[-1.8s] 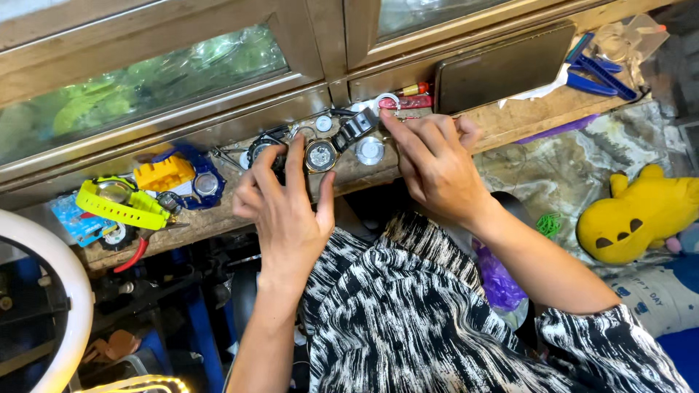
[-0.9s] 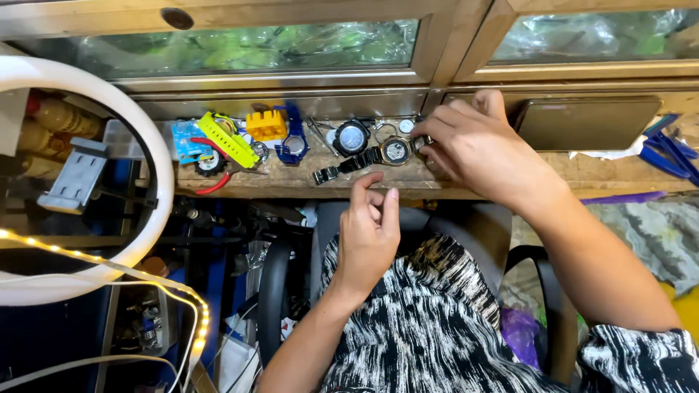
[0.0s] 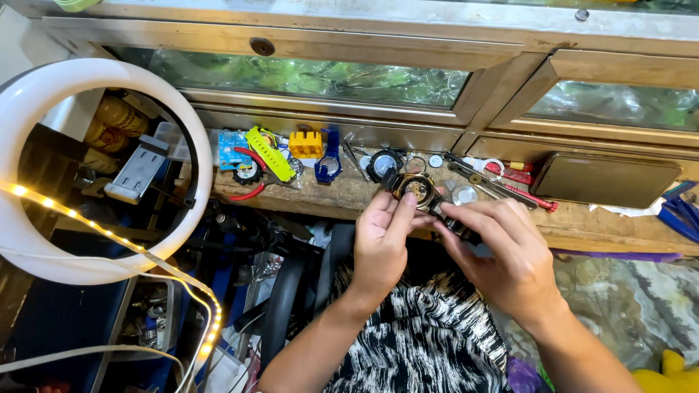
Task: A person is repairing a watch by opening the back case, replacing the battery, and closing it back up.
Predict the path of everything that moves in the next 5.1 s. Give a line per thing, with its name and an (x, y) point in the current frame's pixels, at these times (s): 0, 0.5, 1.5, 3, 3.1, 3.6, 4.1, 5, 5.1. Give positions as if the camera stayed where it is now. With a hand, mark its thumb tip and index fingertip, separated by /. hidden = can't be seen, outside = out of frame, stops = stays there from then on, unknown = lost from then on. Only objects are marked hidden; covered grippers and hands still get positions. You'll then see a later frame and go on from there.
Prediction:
black and gold metal watch: (417, 191) (431, 204) (393, 224) (426, 224) (429, 226) (435, 227) stops
thin metal tool: hidden hidden (500, 188) (533, 228) (488, 225) (473, 227) (458, 225) stops
left hand: (413, 197)/(424, 195) (426, 209)/(439, 190) (412, 220)/(418, 203) (429, 232)/(430, 192) (435, 235)/(432, 192) (437, 236)/(434, 192) (434, 232)/(431, 190) (435, 234)/(436, 196) (436, 235)/(439, 195)
right hand: (438, 226)/(446, 205) (485, 247)/(477, 209) (515, 207)/(516, 202) (539, 223)/(532, 212) (504, 232)/(498, 222) (497, 230)/(499, 228) (494, 233)/(484, 235) (481, 268)/(475, 250) (496, 252)/(487, 248)

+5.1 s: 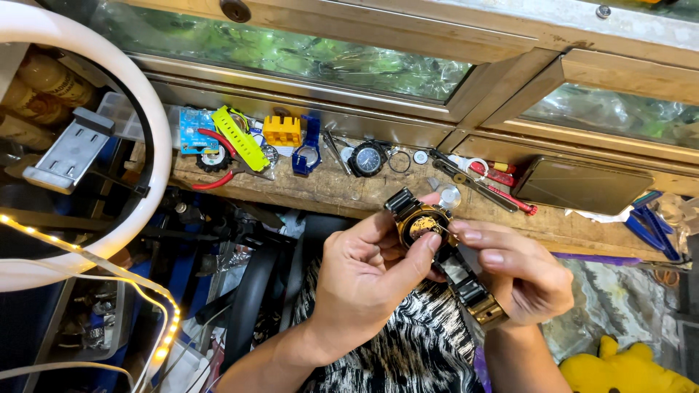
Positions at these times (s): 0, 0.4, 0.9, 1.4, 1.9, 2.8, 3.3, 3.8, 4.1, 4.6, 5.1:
black and gold metal watch: (424, 227) (426, 229) (437, 237) (434, 238) (449, 266) (438, 257) (431, 243) (473, 240) (485, 243) (494, 242) (499, 248)
thin metal tool: (450, 234) (450, 230) (465, 246) (471, 260) (479, 274) (469, 262) (489, 258) (509, 254) (516, 256) (525, 254) (526, 261)
left hand: (434, 245)/(437, 200) (439, 247)/(443, 207) (446, 254)/(450, 209) (446, 255)/(446, 210) (460, 281)/(463, 230) (450, 276)/(450, 227) (442, 263)/(442, 219) (482, 262)/(487, 212) (494, 264)/(501, 211) (489, 256)/(505, 205) (494, 263)/(510, 209)
right hand: (494, 265)/(483, 259) (486, 285)/(479, 259) (513, 291)/(509, 274) (490, 298)/(488, 277) (551, 321)/(557, 298) (517, 302)/(513, 291) (507, 311)/(477, 285) (574, 284)/(565, 276) (566, 291)/(555, 281) (589, 285)/(579, 277) (571, 294)/(567, 288)

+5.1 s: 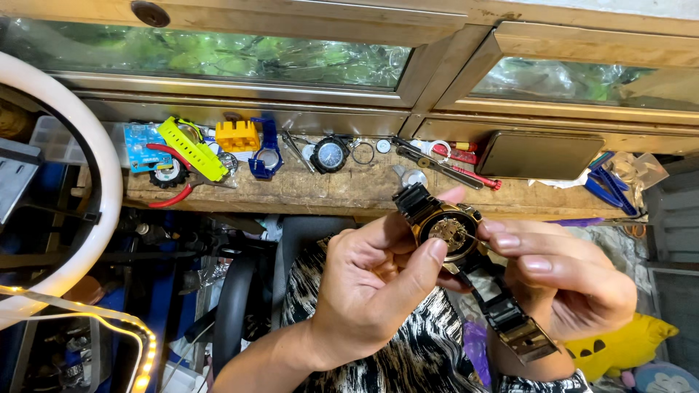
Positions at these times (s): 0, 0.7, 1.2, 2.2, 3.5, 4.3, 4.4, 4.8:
black and gold metal watch: (449, 233) (446, 229) (446, 229) (431, 224) (367, 184) (365, 184) (365, 182) (359, 183)
thin metal tool: (479, 241) (475, 234) (476, 236) (588, 221) hidden hidden hidden hidden
left hand: (444, 248)/(457, 192) (443, 245)/(454, 189) (444, 244)/(453, 187) (427, 241)/(439, 189) (359, 183)/(363, 143) (335, 167)/(329, 183) (333, 164)/(326, 170) (323, 177)/(307, 180)
right hand: (522, 269)/(520, 262) (524, 270)/(523, 260) (534, 260)/(520, 258) (621, 229)/(621, 214) (413, 225)/(412, 206) (402, 189)/(403, 186) (404, 182)/(405, 177) (399, 203)/(406, 167)

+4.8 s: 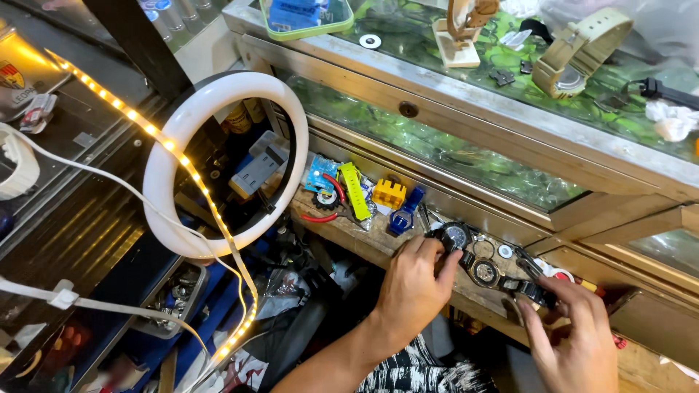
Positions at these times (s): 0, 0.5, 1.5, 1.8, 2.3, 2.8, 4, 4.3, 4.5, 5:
blue battery blister pack: (297, 11) (297, 11) (320, 6) (333, 15) hidden hidden hidden outside stops
small button battery: hidden hidden hidden hidden hidden hidden (497, 121) (574, 171) (618, 183) (676, 249)
left hand: (459, 255)/(441, 251) (446, 269)/(435, 267) outside (289, 1)/outside (309, 14)/outside (326, 38)/(303, 4) (346, 11)/outside (359, 5)/outside (397, 26)/outside (458, 249)/(452, 234)
right hand: (518, 308)/(538, 280) (387, 116)/(384, 104) (346, 20)/(341, 12) (348, 25)/(339, 15) (326, 10)/(347, 26) outside (500, 129)/(497, 101) (566, 191)/(576, 153) (608, 209)/(628, 163) (667, 263)/(693, 229)

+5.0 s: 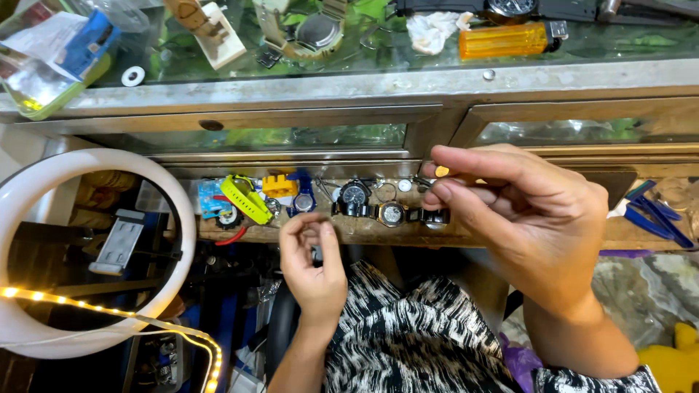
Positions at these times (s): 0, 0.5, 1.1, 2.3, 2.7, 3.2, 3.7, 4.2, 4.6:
black and gold metal watch: (391, 214) (391, 214) (394, 212) (431, 249) (440, 261) (448, 270) (446, 267) (442, 261) (450, 267)
small button battery: (441, 171) (475, 206) (499, 229) (446, 250) (450, 264) (451, 275) hidden hidden hidden
left hand: (322, 227)/(314, 215) (385, 234)/(377, 234) (381, 217)/(375, 222) (414, 248)/(403, 231) (423, 269)/(414, 245) (426, 280)/(419, 255) (445, 283)/(419, 252) (441, 274)/(418, 248) (444, 290)/(425, 254)
right hand: (439, 186)/(447, 147) (483, 226)/(483, 218) (495, 243)/(496, 219) (448, 255)/(454, 247) (452, 264)/(459, 261) (452, 277)/(463, 275) (454, 274)/(472, 250) (457, 271)/(471, 252) (459, 270)/(477, 253)

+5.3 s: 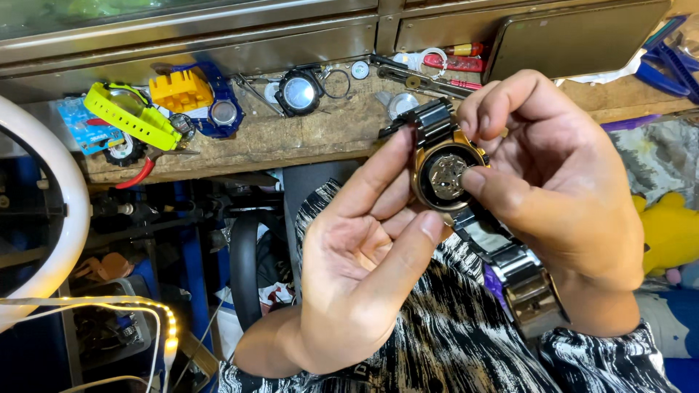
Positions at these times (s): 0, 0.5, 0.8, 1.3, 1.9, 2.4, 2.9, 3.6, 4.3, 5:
black and gold metal watch: (449, 175) (466, 181) (479, 200) (502, 225) (505, 226) (516, 227) (514, 229) (513, 223) (479, 173) (461, 169)
left hand: (434, 229)/(406, 133) (441, 235)/(419, 140) (458, 261)/(432, 159) (480, 288)/(456, 177) (482, 291)/(461, 178) (491, 299)/(462, 185) (492, 303)/(464, 189) (497, 292)/(461, 182) (450, 188)/(457, 175) (438, 166)/(439, 176)
right hand: (470, 177)/(495, 132) (482, 191)/(508, 142) (552, 217)/(535, 192) (566, 263)/(541, 216) (571, 292)/(530, 231) (597, 265)/(553, 210) (599, 266)/(554, 212) (583, 280)/(563, 208) (511, 169)/(488, 143) (501, 155)/(471, 152)

